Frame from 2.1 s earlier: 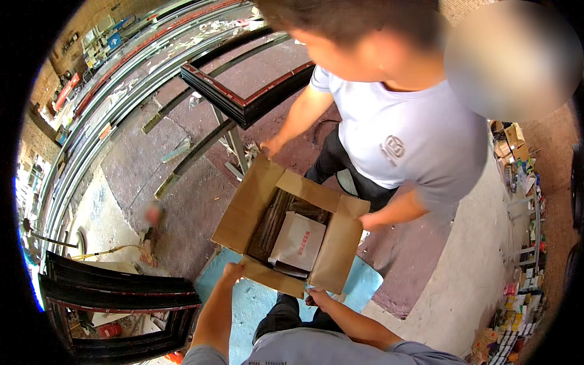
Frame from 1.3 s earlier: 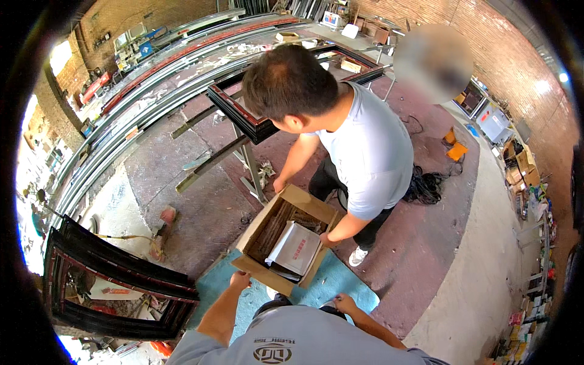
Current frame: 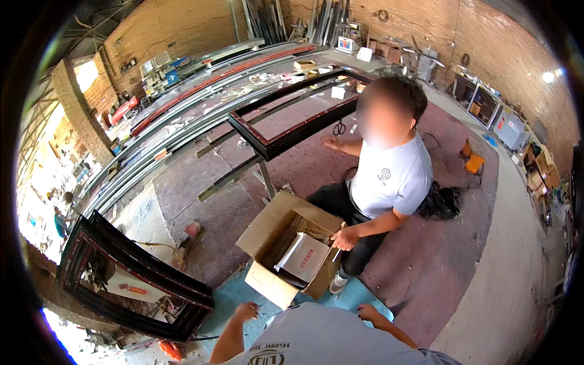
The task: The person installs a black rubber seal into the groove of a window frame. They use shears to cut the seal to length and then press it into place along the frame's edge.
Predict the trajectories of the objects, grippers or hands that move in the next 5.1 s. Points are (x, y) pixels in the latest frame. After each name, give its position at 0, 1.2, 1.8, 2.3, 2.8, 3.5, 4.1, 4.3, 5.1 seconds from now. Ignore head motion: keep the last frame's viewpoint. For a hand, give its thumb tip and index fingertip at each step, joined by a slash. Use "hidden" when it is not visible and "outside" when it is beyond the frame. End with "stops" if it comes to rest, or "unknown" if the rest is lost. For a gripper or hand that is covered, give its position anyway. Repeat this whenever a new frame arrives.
left hand: (255, 307)/(259, 307) (239, 314)/(239, 314) (270, 317)/(268, 317) (252, 320)/(252, 321) (261, 317)/(259, 317) (264, 317)/(262, 318) (266, 313)/(264, 314) (265, 312)/(265, 313) (266, 268)/(265, 271)
right hand: (358, 316)/(355, 311) (364, 317)/(363, 317) (363, 318)/(363, 318) (362, 318)/(362, 319) (361, 311)/(363, 313) (361, 311)/(366, 312) (364, 311)/(367, 312) (362, 308)/(366, 309) (348, 337)/(347, 337)

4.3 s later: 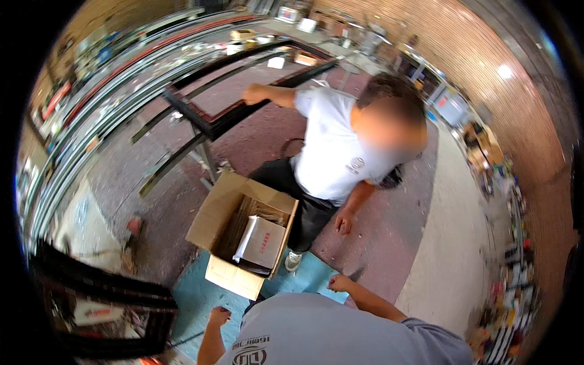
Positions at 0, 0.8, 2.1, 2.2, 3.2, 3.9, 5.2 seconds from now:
left hand: (231, 312)/(230, 313) (217, 263)/(216, 267) (279, 296)/(276, 297) (279, 295)/(275, 296) (360, 224)/(353, 220) (363, 192)/(355, 192) (389, 158)/(380, 162)
right hand: (326, 288)/(330, 288) (321, 318)/(319, 317) (358, 290)/(358, 291) (359, 290)/(359, 290) (422, 171)/(420, 171) (406, 137)/(400, 134) (359, 120)/(355, 128)

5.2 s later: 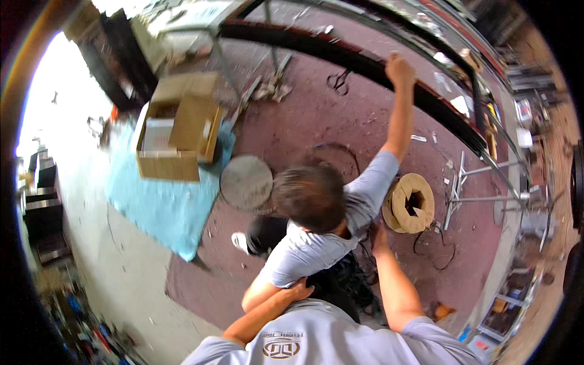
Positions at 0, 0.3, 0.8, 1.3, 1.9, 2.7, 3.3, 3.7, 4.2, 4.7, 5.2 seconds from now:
left hand: (310, 286)/(304, 270) (318, 300)/(313, 282) (317, 306)/(319, 287) (297, 308)/(297, 294) (269, 362)/(261, 355) outside/(264, 360) (214, 349)/(211, 344) (217, 352)/(216, 346) (195, 333)/(194, 328) (151, 281)/(152, 277) (159, 283)/(160, 279)
right hand: (378, 219)/(366, 217) (349, 266)/(348, 263) (359, 327)/(360, 323) outside (379, 348)/(379, 343) (381, 342)/(381, 337) (314, 345)/(314, 337) (295, 312)/(295, 305) (271, 293)/(272, 287) (261, 299)/(264, 294) (249, 282)/(251, 277)

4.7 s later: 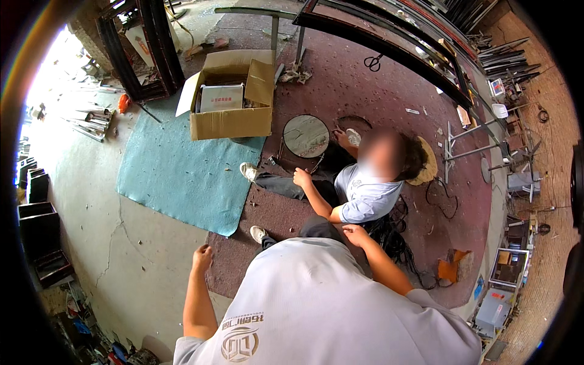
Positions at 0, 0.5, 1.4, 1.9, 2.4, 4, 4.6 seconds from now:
left hand: (210, 249)/(208, 246) (225, 245)/(222, 243) (211, 161)/(211, 160) (199, 152)/(200, 152) (195, 149)/(197, 149) (200, 152)/(202, 152) (194, 149)/(195, 149)
right hand: (345, 231)/(344, 228) (335, 214)/(333, 211) (356, 203)/(358, 203) (369, 173)/(372, 173) (279, 205)/(280, 206) (311, 225)/(314, 226) (287, 201)/(287, 204)

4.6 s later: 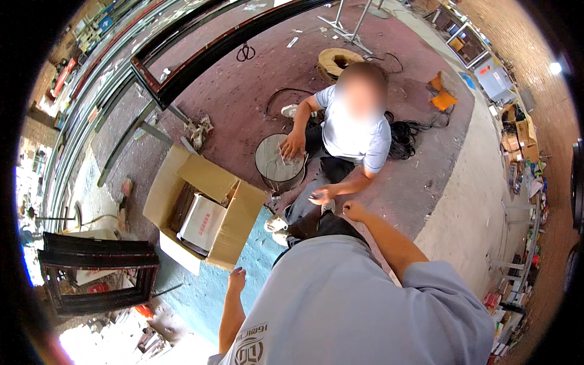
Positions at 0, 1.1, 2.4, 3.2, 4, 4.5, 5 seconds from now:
left hand: (243, 271)/(242, 269) (257, 273)/(254, 271) (288, 288)/(281, 286) (280, 293)/(276, 291) (249, 295)/(248, 293) (252, 271)/(249, 268) (267, 242)/(265, 242)
right hand: (342, 210)/(343, 211) (354, 165)/(359, 164) (360, 159)/(364, 162) (366, 161)/(365, 172) (405, 166)/(392, 169) (347, 221)/(347, 218) (370, 201)/(372, 200)

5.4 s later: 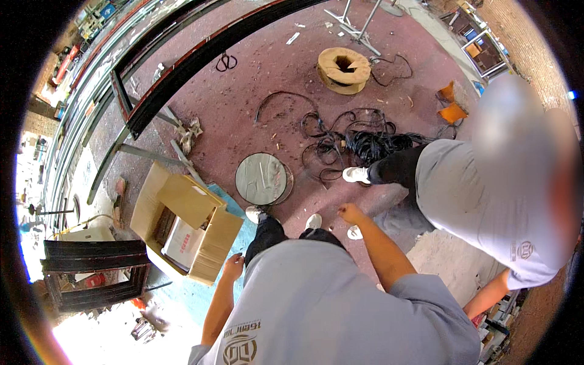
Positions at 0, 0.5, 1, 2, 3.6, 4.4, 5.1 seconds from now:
round stool with grey seat: (261, 179) (261, 179) (261, 180) (270, 188) (272, 189) (277, 178) (273, 182)
left hand: (242, 258)/(240, 254) (230, 236)/(230, 234) (252, 207)/(247, 204) (246, 180)/(239, 181) (252, 192)/(247, 195) (260, 181)/(255, 186) (258, 193)/(251, 197)
right hand: (336, 213)/(338, 211) (303, 197)/(305, 197) (263, 182)/(269, 180) (281, 173)/(291, 171) (283, 168)/(287, 171) (288, 163)/(294, 165) (292, 160)/(299, 164)

